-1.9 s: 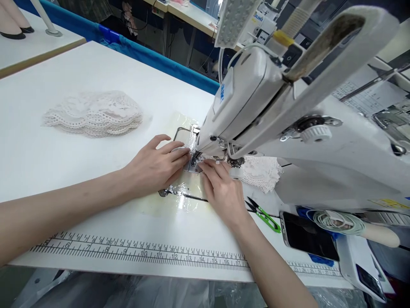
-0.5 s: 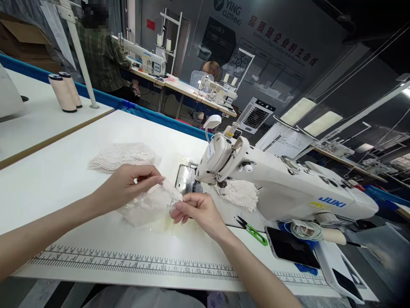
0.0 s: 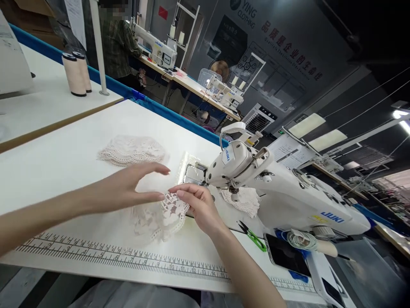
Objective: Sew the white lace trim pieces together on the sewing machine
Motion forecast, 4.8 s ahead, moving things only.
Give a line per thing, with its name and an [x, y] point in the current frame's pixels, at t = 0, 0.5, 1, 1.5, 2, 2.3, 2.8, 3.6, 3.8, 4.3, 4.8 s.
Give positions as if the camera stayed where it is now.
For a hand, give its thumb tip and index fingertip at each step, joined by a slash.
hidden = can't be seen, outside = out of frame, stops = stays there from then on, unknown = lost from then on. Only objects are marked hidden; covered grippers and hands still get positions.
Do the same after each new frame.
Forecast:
white lace trim piece: [160, 215] [130, 174] [138, 149] [150, 150] stops
white lace trim piece: [243, 199] [243, 199] [243, 199] [243, 199] [241, 194] [240, 194] [214, 206] [194, 230] [198, 228] stops
left hand: [164, 194]/[169, 175] [140, 147]/[132, 158] [138, 135]/[139, 136] unknown
right hand: [175, 190]/[169, 192] [163, 167]/[156, 167] [165, 155]/[157, 142] [178, 188]/[165, 178] [234, 201]/[233, 196] [225, 195]/[228, 195] [199, 225]/[202, 230] [201, 214]/[200, 211] [206, 213]/[201, 210] [207, 215]/[201, 214] [206, 220]/[206, 231]

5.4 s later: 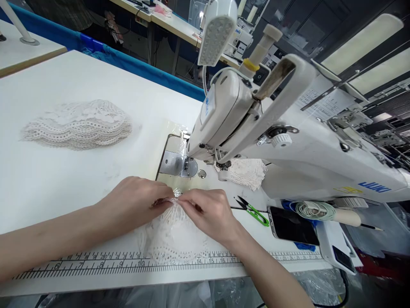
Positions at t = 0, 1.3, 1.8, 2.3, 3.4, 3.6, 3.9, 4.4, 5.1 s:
white lace trim piece: [173, 231] [189, 190] [188, 190] [185, 189] [193, 182] [197, 175] [200, 180] [193, 185] [191, 180]
left hand: [168, 196]/[166, 205] [181, 191]/[188, 178] [182, 190]/[187, 177] [180, 188]/[186, 177] [177, 183]/[182, 181] [182, 179]/[170, 186] [190, 180]/[163, 191] [188, 192]/[181, 196] [174, 206]/[189, 195]
right hand: [183, 195]/[180, 204] [195, 179]/[191, 170] [197, 177]/[192, 169] [196, 175]/[193, 168] [194, 188]/[188, 183] [200, 176]/[194, 180] [194, 180]/[191, 182] [194, 190]/[189, 196] [195, 195]/[190, 201]

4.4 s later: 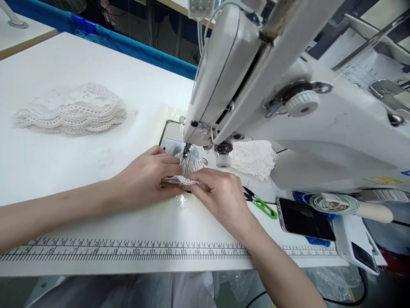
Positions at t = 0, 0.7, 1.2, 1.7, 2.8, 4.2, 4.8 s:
white lace trim piece: [186, 172] [185, 172] [184, 168] [185, 164] [190, 157] [186, 160] [183, 156]
left hand: [186, 181]/[179, 185] [170, 195]/[187, 184] [173, 187]/[187, 179] [175, 172]/[187, 167] [186, 164]/[183, 163] [172, 167]/[184, 165] [174, 172]/[181, 166]
right hand: [193, 180]/[188, 185] [194, 184]/[189, 191] [194, 179]/[187, 186] [199, 169]/[187, 170] [194, 159]/[188, 160] [192, 170]/[187, 174] [186, 172]/[186, 166]

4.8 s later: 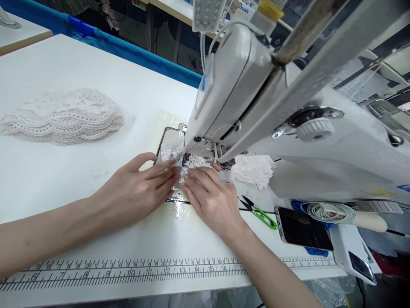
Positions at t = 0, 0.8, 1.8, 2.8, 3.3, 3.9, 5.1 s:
white lace trim piece: [183, 166] [180, 156] [181, 147] [178, 178] [181, 189] [182, 187] [182, 176]
left hand: [173, 184]/[180, 176] [175, 176]/[182, 170] [175, 174]/[183, 167] [170, 174]/[175, 172] [178, 183]/[182, 177] [180, 188]/[183, 175] [174, 188]/[180, 180]
right hand: [185, 182]/[185, 176] [187, 177]/[188, 169] [187, 175]/[187, 166] [201, 184]/[182, 186] [199, 180]/[187, 174] [199, 178]/[189, 171] [196, 184]/[185, 183]

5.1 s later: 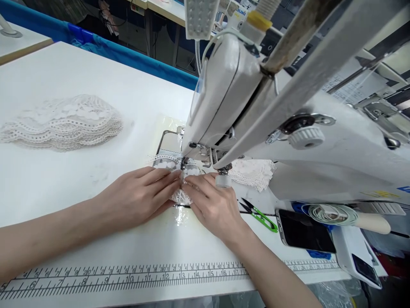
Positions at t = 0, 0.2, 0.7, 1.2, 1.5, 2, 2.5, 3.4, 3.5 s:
white lace trim piece: [180, 180] [180, 179] [179, 176] [180, 170] [179, 167] [177, 165] [176, 158] [174, 148] [174, 147]
left hand: [172, 192]/[179, 184] [164, 190]/[182, 185] [169, 184]/[180, 179] [171, 183]/[180, 179] [171, 181]/[180, 175] [173, 194]/[177, 182] [174, 190]/[176, 178] [176, 181]/[180, 165] [176, 181]/[180, 163]
right hand: [195, 188]/[184, 187] [195, 189]/[185, 192] [194, 185]/[183, 187] [190, 185]/[181, 185] [183, 189]/[180, 187] [181, 188]/[181, 183] [182, 187]/[181, 180] [187, 178]/[189, 175] [191, 176]/[192, 177]

